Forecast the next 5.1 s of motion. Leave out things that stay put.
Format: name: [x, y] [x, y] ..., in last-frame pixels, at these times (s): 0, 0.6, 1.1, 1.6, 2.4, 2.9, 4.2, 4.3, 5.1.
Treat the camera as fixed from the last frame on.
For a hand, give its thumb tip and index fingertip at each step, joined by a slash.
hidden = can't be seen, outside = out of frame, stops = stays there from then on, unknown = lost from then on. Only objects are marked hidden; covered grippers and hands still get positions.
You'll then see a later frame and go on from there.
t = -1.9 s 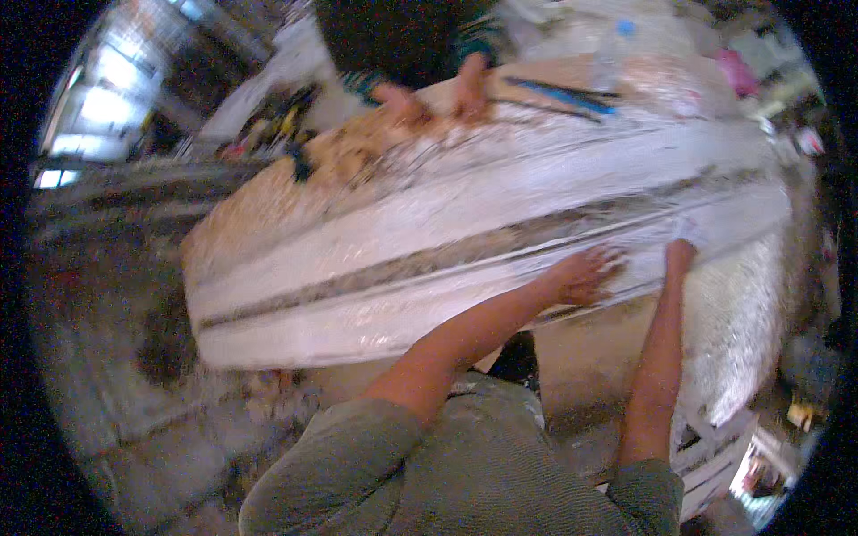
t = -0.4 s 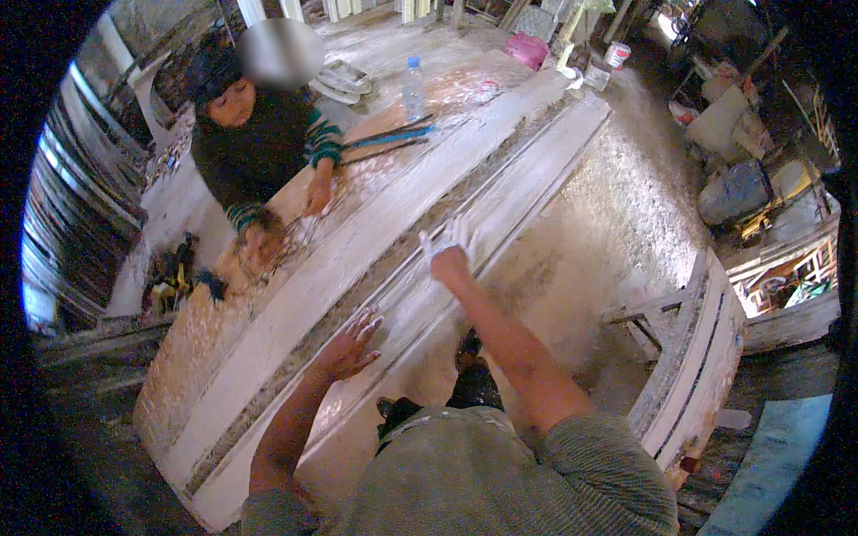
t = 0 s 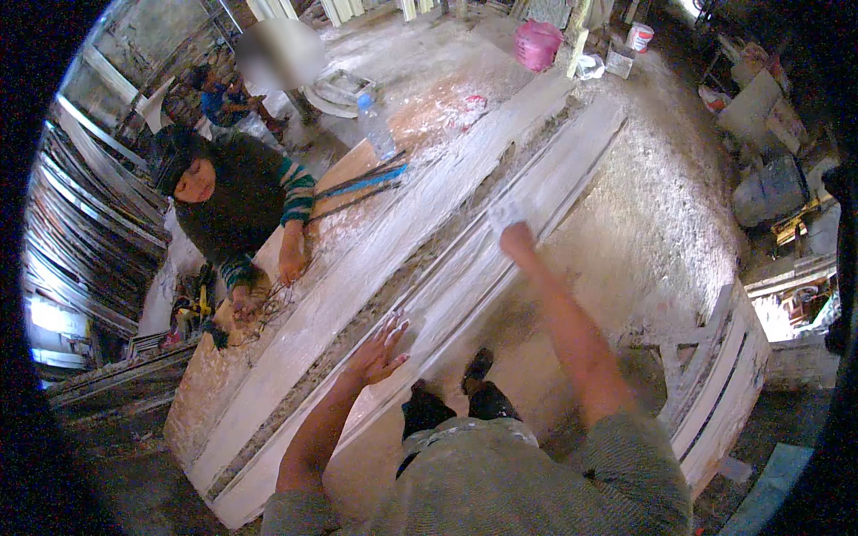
left hand: [407, 359]/[404, 325] [500, 273]/[493, 241] [549, 213]/[537, 190] [615, 153]/[604, 136] [496, 278]/[486, 251] [570, 187]/[557, 165] [600, 116]/[591, 116] [598, 124]/[589, 124] [559, 232]/[549, 238]
right hand: [492, 236]/[484, 218] [556, 197]/[559, 196] [552, 199]/[550, 197] [602, 149]/[604, 150] [539, 224]/[543, 226] [583, 161]/[585, 164] [618, 120]/[608, 111] [618, 128]/[606, 119] [616, 144]/[610, 147]

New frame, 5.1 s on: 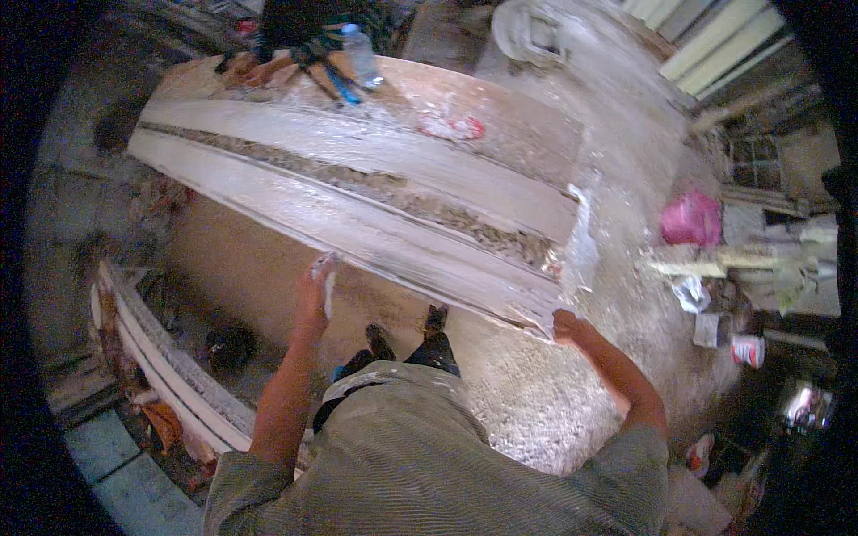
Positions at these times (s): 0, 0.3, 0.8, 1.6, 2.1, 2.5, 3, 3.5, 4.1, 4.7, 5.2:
left hand: [333, 261]/[334, 255] [327, 253]/[328, 246] [256, 228]/[262, 221] [148, 277]/[152, 270] [125, 249]/[129, 242] [115, 214]/[118, 206] [126, 161]/[132, 157] [135, 126]/[142, 122] [139, 117]/[147, 114] [133, 124]/[142, 118] [150, 104]/[157, 100]
right hand: [544, 333]/[542, 326] [458, 291]/[452, 278] [302, 226]/[299, 207] [225, 177]/[230, 175] [204, 157]/[207, 156] [153, 140]/[158, 142] [156, 149]/[159, 151] [171, 122]/[173, 117] [199, 130]/[206, 121] [253, 106]/[259, 108] [186, 83]/[189, 83]

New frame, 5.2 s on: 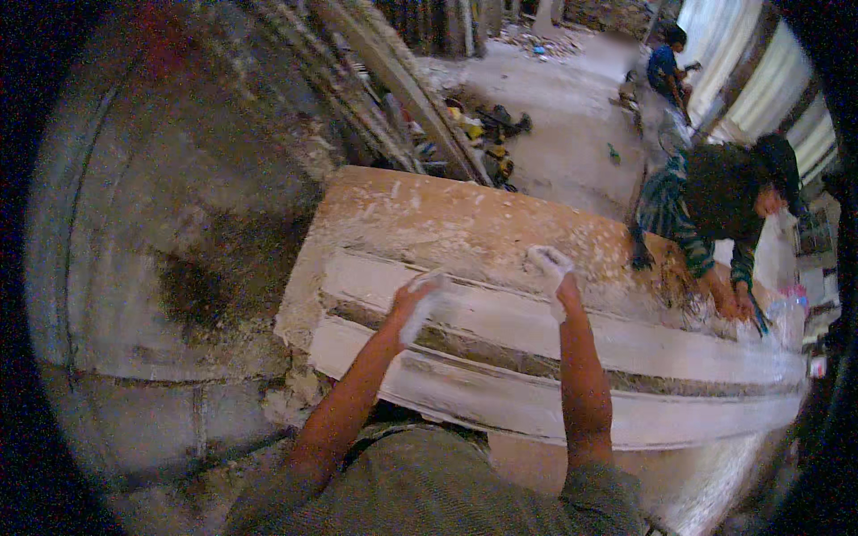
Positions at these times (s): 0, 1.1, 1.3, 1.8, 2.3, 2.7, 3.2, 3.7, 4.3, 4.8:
short piece of dark cord: [542, 253] [356, 269] [360, 267] [368, 276] [366, 280] [365, 275] [365, 278] [371, 279] [371, 283] [354, 288]
left hand: [432, 289]/[440, 276] [336, 255]/[343, 262] [348, 261]/[356, 260] [353, 273]/[355, 269] [347, 270]/[354, 270] [355, 272]/[362, 271] [360, 275]/[369, 271] [372, 281]/[372, 279] [372, 290]/[378, 287] [348, 274]/[365, 275]
right hand: [531, 254]/[529, 251] [362, 272]/[366, 271] [372, 273]/[375, 271] [390, 273]/[391, 268] [380, 284]/[381, 277] [361, 276]/[371, 267] [363, 278]/[370, 278] [365, 288]/[373, 281] [363, 270]/[371, 263] [353, 287]/[360, 287]

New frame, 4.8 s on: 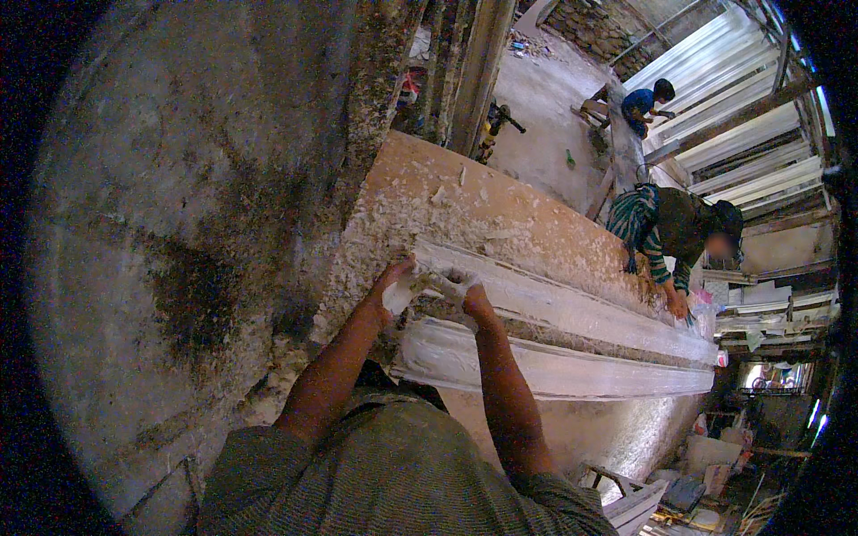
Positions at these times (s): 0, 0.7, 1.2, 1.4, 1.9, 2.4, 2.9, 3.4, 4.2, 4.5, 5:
short piece of dark cord: [421, 279] [420, 264] [412, 243] [414, 243] [408, 238] [408, 261] [410, 264] hidden hidden hidden hidden
left hand: [410, 262]/[423, 264] [410, 277]/[403, 262] [406, 243]/[398, 236] [411, 243]/[401, 236] [400, 230]/[394, 231] [397, 273]/[389, 258] [397, 284]/[388, 272] [410, 253]/[399, 236] [402, 248]/[393, 233] [407, 237]/[399, 219] [394, 254]/[380, 239]
right hand: [434, 281]/[433, 279] [442, 254]/[444, 257] [419, 253]/[419, 243] [419, 263]/[424, 259] [406, 252]/[415, 249] [422, 290]/[426, 287] [406, 287]/[402, 271] [435, 265]/[436, 246] [456, 289]/[458, 272] [405, 283]/[405, 263] [490, 313]/[493, 313]

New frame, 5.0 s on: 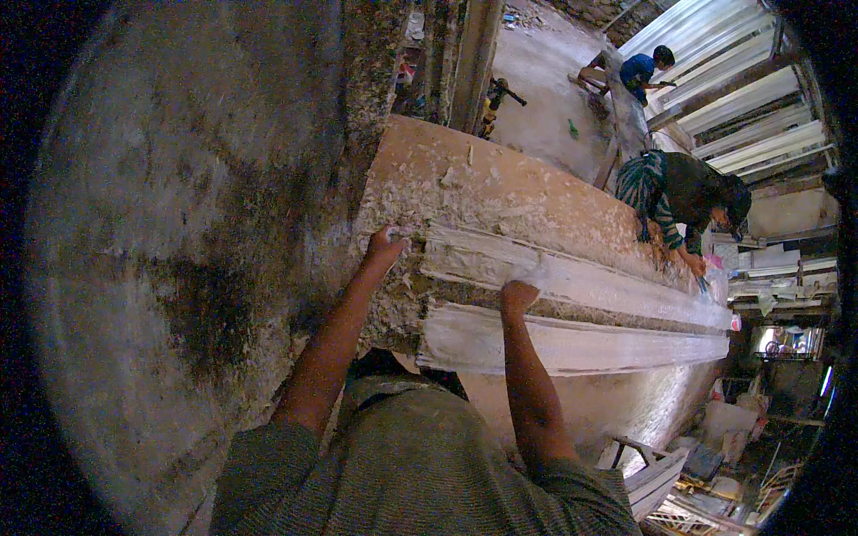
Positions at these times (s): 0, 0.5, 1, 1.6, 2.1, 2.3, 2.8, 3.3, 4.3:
left hand: [406, 240]/[390, 226] [401, 248]/[389, 236] [407, 235]/[394, 224] [402, 230]/[386, 220] [394, 249]/[378, 231] [390, 248]/[375, 231] [438, 268]/[456, 241] [502, 291]/[522, 266] [432, 259]/[439, 247]
right hand: [507, 292]/[510, 291] [436, 234]/[451, 221] [486, 257]/[492, 242] [448, 266]/[443, 247] [418, 240]/[423, 228] [442, 246]/[445, 248] [473, 265]/[475, 268] [598, 301]/[596, 300] [472, 262]/[505, 253]

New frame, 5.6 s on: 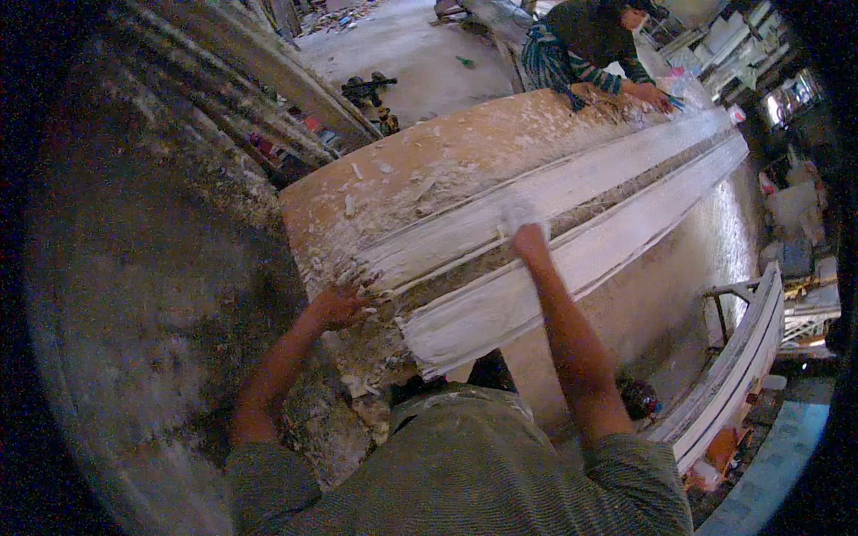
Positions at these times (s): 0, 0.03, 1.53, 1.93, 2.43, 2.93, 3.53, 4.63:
left hand: [370, 308]/[382, 288] [369, 311]/[383, 291] [538, 226]/[545, 205] [394, 298]/[403, 271] [421, 292]/[436, 273] [576, 219]/[585, 200] [592, 214]/[594, 199] [433, 276]/[437, 242]
right hand: [494, 229]/[497, 211] [486, 234]/[489, 214] [584, 182]/[600, 172] [441, 251]/[473, 234] [453, 248]/[488, 239] [591, 194]/[603, 183] [606, 185]/[618, 187] [461, 254]/[470, 227]

